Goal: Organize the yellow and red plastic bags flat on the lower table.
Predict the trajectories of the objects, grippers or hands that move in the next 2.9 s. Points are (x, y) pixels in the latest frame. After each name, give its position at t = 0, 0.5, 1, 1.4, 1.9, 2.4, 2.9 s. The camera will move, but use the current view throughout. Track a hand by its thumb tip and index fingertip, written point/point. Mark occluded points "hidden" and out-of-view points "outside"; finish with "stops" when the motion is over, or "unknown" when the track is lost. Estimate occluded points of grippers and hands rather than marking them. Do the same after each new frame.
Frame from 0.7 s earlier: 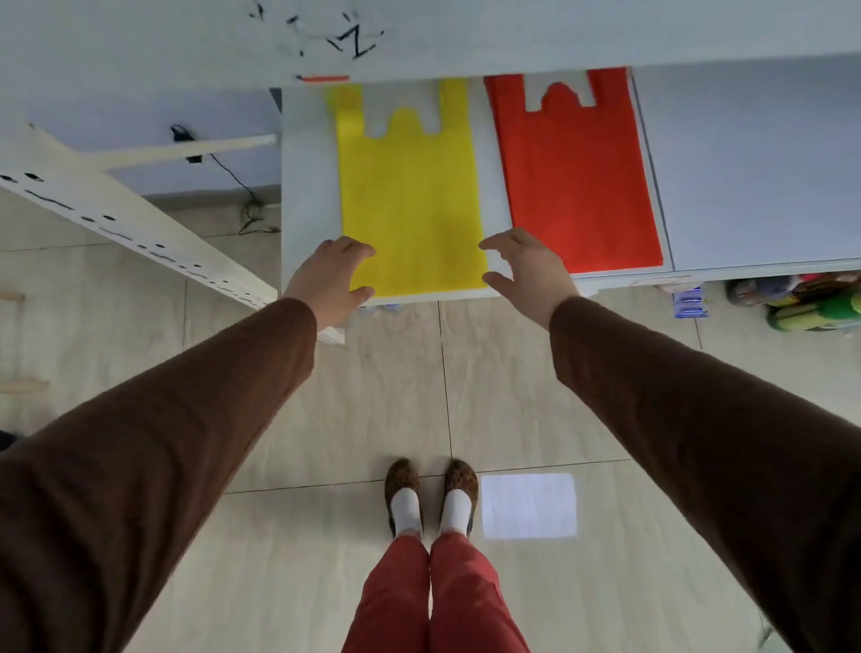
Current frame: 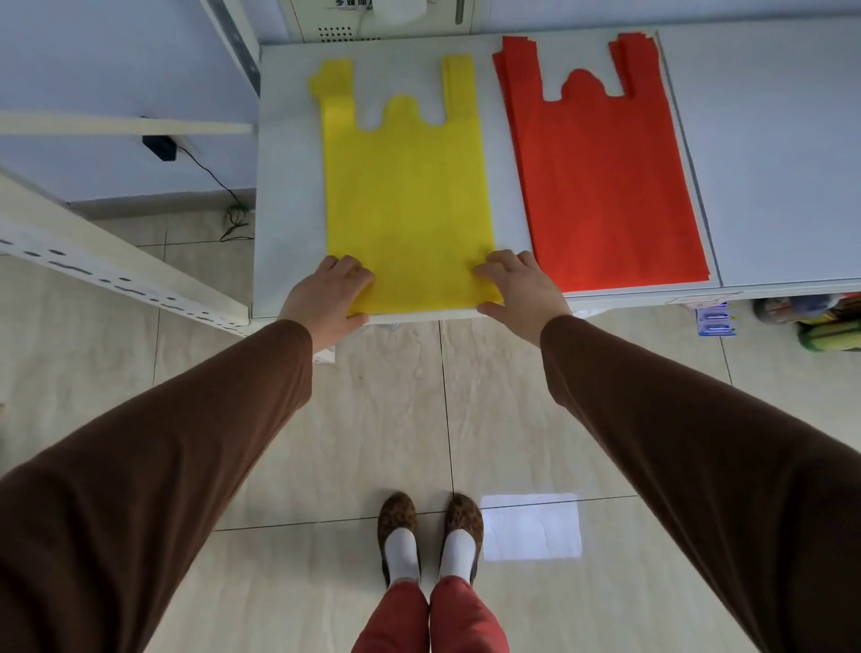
left hand: (364, 316)/(366, 282) (381, 309)/(382, 267) (536, 261)/(527, 228) (562, 266)/(546, 241) (551, 258)/(538, 240) (538, 226)/(536, 210) (574, 292)/(563, 247)
right hand: (482, 305)/(479, 271) (502, 302)/(504, 260) (695, 256)/(704, 220) (693, 244)/(697, 216) (698, 156)/(698, 122) (689, 144)/(685, 110) (682, 283)/(686, 225)

